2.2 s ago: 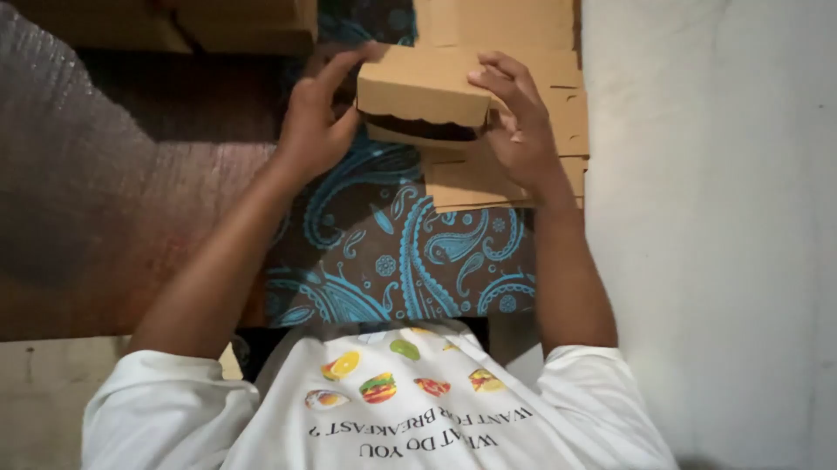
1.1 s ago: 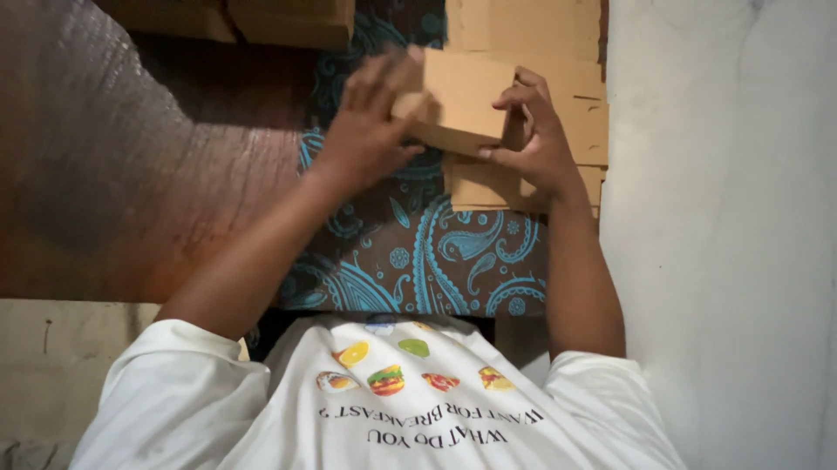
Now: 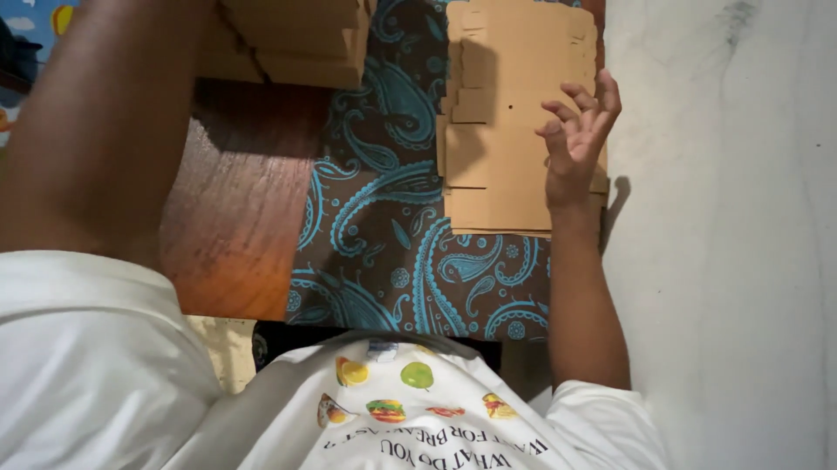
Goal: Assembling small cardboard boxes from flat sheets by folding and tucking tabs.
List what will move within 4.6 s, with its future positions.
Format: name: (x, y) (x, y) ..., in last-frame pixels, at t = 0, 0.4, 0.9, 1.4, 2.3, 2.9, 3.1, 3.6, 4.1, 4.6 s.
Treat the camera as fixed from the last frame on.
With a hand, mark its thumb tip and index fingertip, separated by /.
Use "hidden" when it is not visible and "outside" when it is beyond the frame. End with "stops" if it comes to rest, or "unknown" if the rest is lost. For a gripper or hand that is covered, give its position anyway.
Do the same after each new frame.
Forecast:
die-cut brown cardboard box blank: (521, 115) (521, 115) (521, 115) (520, 109) (530, 111) (653, 68) (732, 53) (579, 178) (561, 167) (505, 227)
left hand: (448, 69)/(462, 50) (430, 95)/(439, 71) (417, 120)/(425, 94) (447, 179)/(452, 168) (463, 210)/(474, 172) (461, 213)/(473, 176) (459, 212)/(470, 179) (424, 133)/(451, 125) (440, 155)/(448, 177) (422, 153)/(433, 125)
right hand: (552, 119)/(603, 75) (545, 121)/(585, 78) (486, 248)/(464, 174) (489, 236)/(480, 191) (586, 126)/(581, 137) (744, 153)/(734, 159) (789, 203)/(789, 195) (647, 248)/(713, 234) (638, 224)/(693, 193) (597, 319)/(585, 330)

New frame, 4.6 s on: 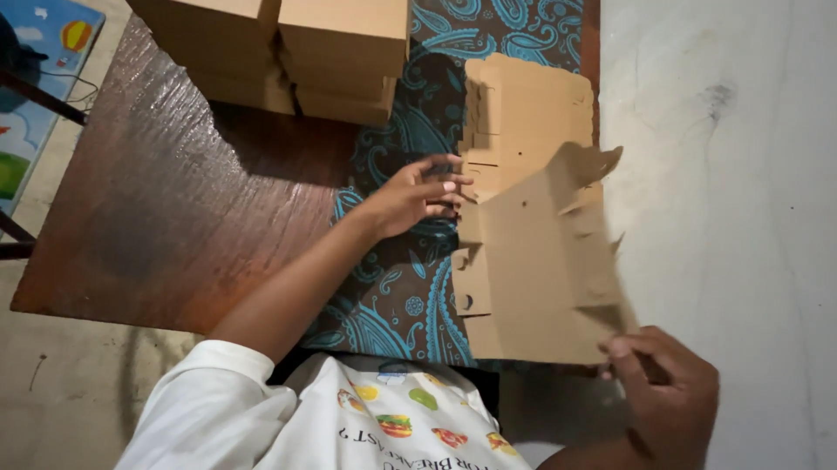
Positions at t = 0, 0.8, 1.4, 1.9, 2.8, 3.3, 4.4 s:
die-cut brown cardboard box blank: (543, 255) (574, 245) (450, 237) (443, 220) (445, 218) (451, 214) (448, 224)
left hand: (454, 186)/(461, 163) (479, 210)/(506, 199) (380, 216)/(395, 194) (390, 227)/(387, 206) (471, 179)/(477, 150) (494, 147)/(487, 144) (483, 179)/(498, 150)
right hand: (618, 342)/(607, 352) (639, 351)/(644, 318) (555, 366)/(525, 325) (492, 157)/(506, 134) (508, 145)/(507, 110) (498, 146)/(497, 114) (519, 138)/(510, 126)

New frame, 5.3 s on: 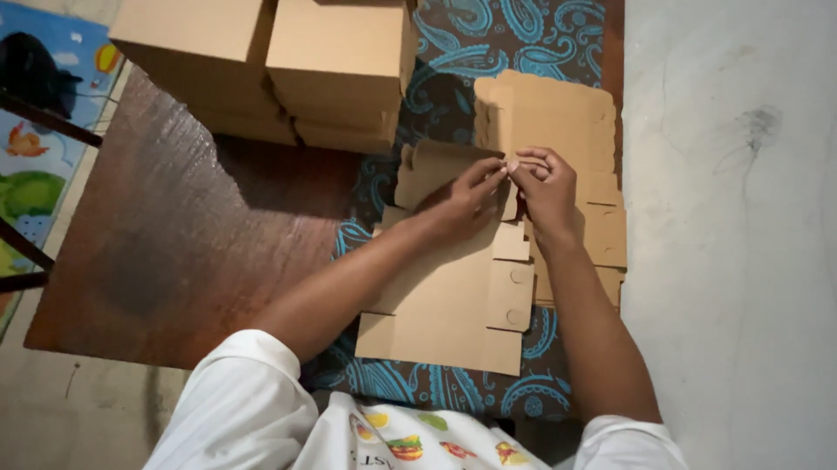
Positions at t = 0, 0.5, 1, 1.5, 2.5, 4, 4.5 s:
die-cut brown cardboard box blank: (451, 258) (452, 257) (451, 257) (451, 257) (455, 258) (468, 253) (464, 255)
left hand: (491, 214)/(506, 173) (497, 216)/(510, 176) (496, 205)/(510, 176) (494, 208)/(510, 179) (500, 208)/(515, 181) (437, 174)/(445, 153) (434, 162)/(439, 141)
right hand: (512, 166)/(517, 151) (509, 166)/(516, 157) (516, 165)/(520, 157) (516, 164)/(517, 158) (507, 165)/(511, 158) (461, 206)/(452, 157) (461, 215)/(453, 162)

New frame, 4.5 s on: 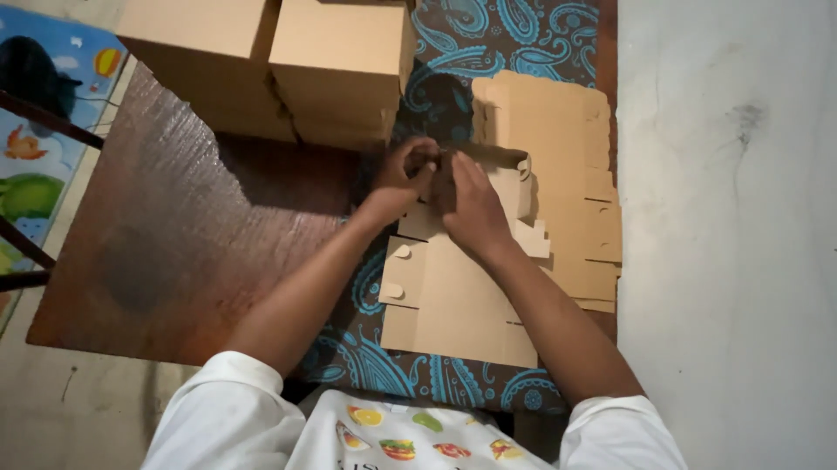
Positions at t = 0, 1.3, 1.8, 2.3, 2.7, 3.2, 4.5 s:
right hand: (461, 215)/(452, 164) (460, 213)/(451, 158) (456, 211)/(453, 146) (441, 192)/(445, 153) (448, 206)/(446, 165) (450, 197)/(453, 153) (440, 192)/(447, 154)

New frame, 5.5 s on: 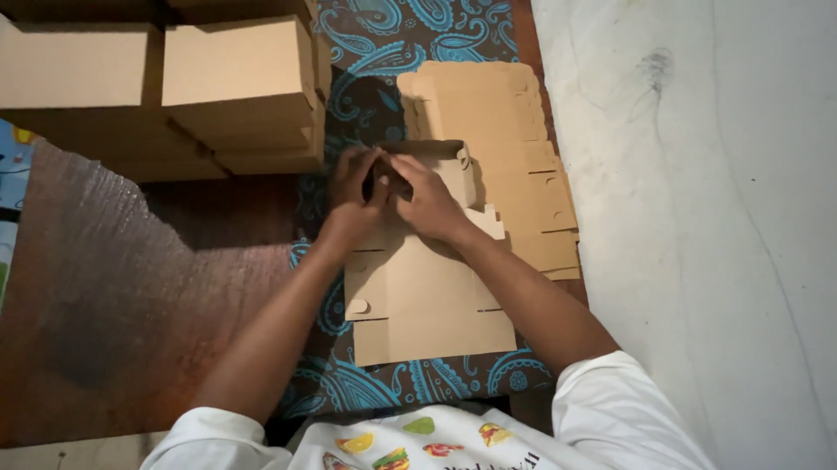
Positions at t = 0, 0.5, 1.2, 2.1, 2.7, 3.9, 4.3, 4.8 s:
die-cut brown cardboard box blank: (426, 251) (424, 251) (420, 232) (412, 209) (412, 216) stops
left hand: (385, 179)/(381, 151) (384, 187)/(384, 161) (390, 193)/(378, 156) (457, 250)/(437, 200) (444, 249)/(455, 196) (437, 251)/(461, 198) (443, 260)/(463, 204) (445, 264)/(463, 208)
right hand: (392, 195)/(379, 157) (395, 195)/(387, 155) (386, 191)/(372, 150) (454, 181)/(450, 159) (458, 220)/(463, 164) (466, 203)/(473, 175) (463, 203)/(465, 175) (456, 207)/(461, 180)

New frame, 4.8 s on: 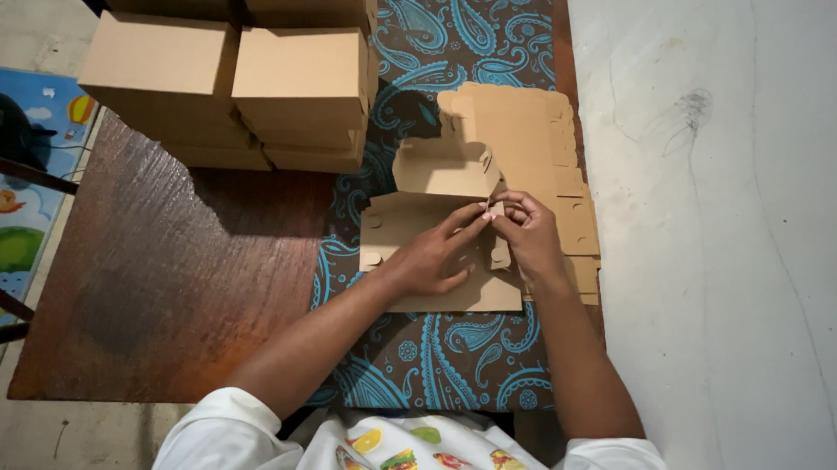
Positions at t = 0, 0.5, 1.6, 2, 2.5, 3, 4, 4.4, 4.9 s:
die-cut brown cardboard box blank: (441, 223) (441, 224) (452, 225) (461, 221) (466, 218) (466, 218) (456, 225) stops
left hand: (468, 271)/(492, 218) (472, 267)/(490, 222) (454, 230)/(455, 225) (401, 226)/(398, 206) (414, 247)/(416, 231) (403, 211)/(399, 205) (403, 208)/(403, 192) (398, 208)/(398, 183) (403, 208)/(394, 192)
right hand: (484, 218)/(492, 192) (498, 208)/(500, 186) (508, 219)/(503, 190) (515, 219)/(512, 194) (417, 231)/(428, 202) (420, 234)/(423, 211) (408, 242)/(411, 207) (411, 237)/(411, 199) (414, 233)/(416, 196)

